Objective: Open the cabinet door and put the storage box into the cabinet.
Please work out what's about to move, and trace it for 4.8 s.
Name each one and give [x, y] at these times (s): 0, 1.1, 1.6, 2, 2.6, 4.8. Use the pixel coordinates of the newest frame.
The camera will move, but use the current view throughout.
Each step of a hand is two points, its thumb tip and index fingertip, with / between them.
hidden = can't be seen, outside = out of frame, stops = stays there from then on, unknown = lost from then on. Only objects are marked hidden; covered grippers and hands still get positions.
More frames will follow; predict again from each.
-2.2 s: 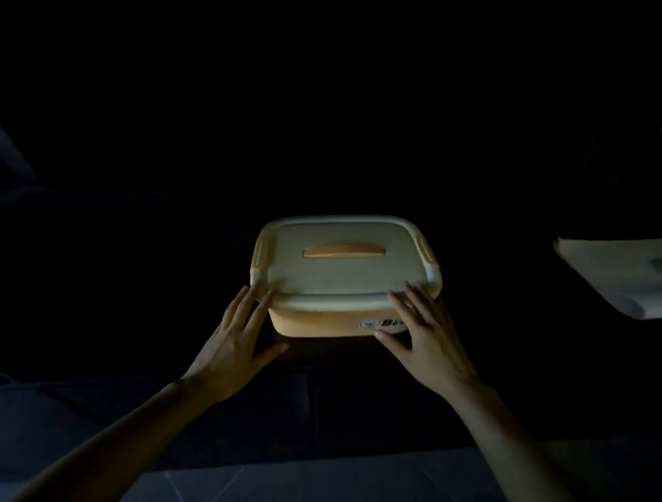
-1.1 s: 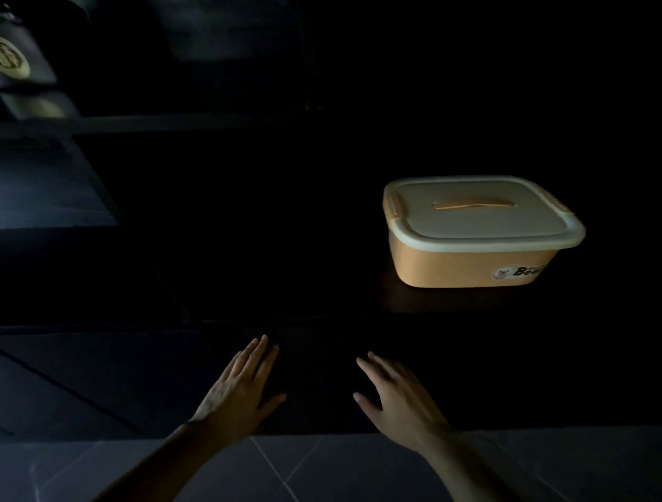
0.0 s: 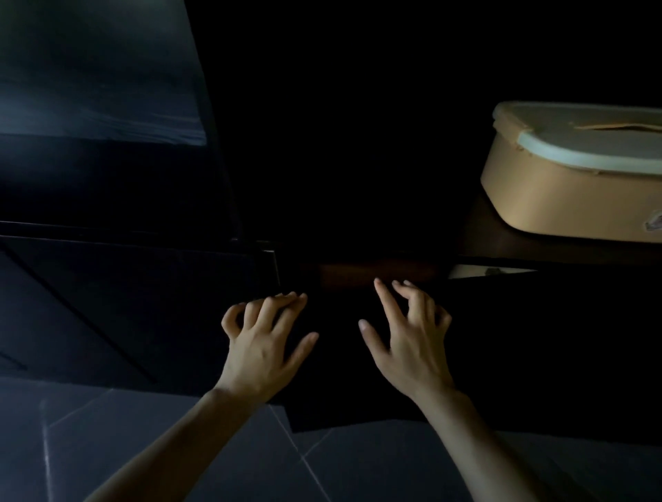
orange storage box with white lid: [590, 172] [590, 172] [590, 172] [590, 172] [600, 179] [374, 370]
black cabinet door: [393, 352] [507, 441] [537, 418] stops
left hand: [313, 326]/[300, 300] [333, 282]/[322, 231] [345, 241]/[332, 224] [492, 150]/[468, 107] [557, 148]/[514, 94] [331, 376]/[311, 318]
right hand: [363, 320]/[377, 284] [606, 444]/outside [465, 205]/[506, 149] [558, 147]/[598, 101] outside [410, 370]/[454, 347]

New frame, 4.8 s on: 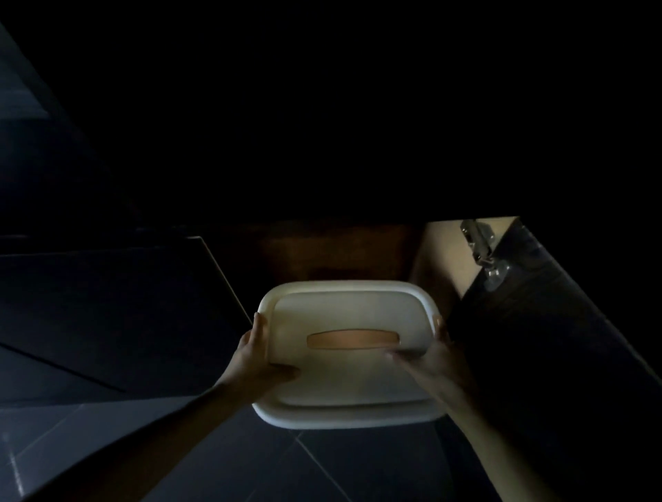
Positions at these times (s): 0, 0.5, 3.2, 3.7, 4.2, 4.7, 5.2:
orange storage box with white lid: [350, 352] [344, 335] [344, 331] stops
black cabinet door: [548, 373] [548, 373] [548, 373] [548, 373] [548, 373] outside outside
left hand: [299, 369]/[269, 306] [313, 345]/[286, 308] unknown
right hand: [388, 349]/[435, 314] [364, 336]/[396, 316] [364, 337]/[382, 315] [356, 333]/[379, 287] [638, 339]/[661, 217] outside [343, 481]/[429, 336]

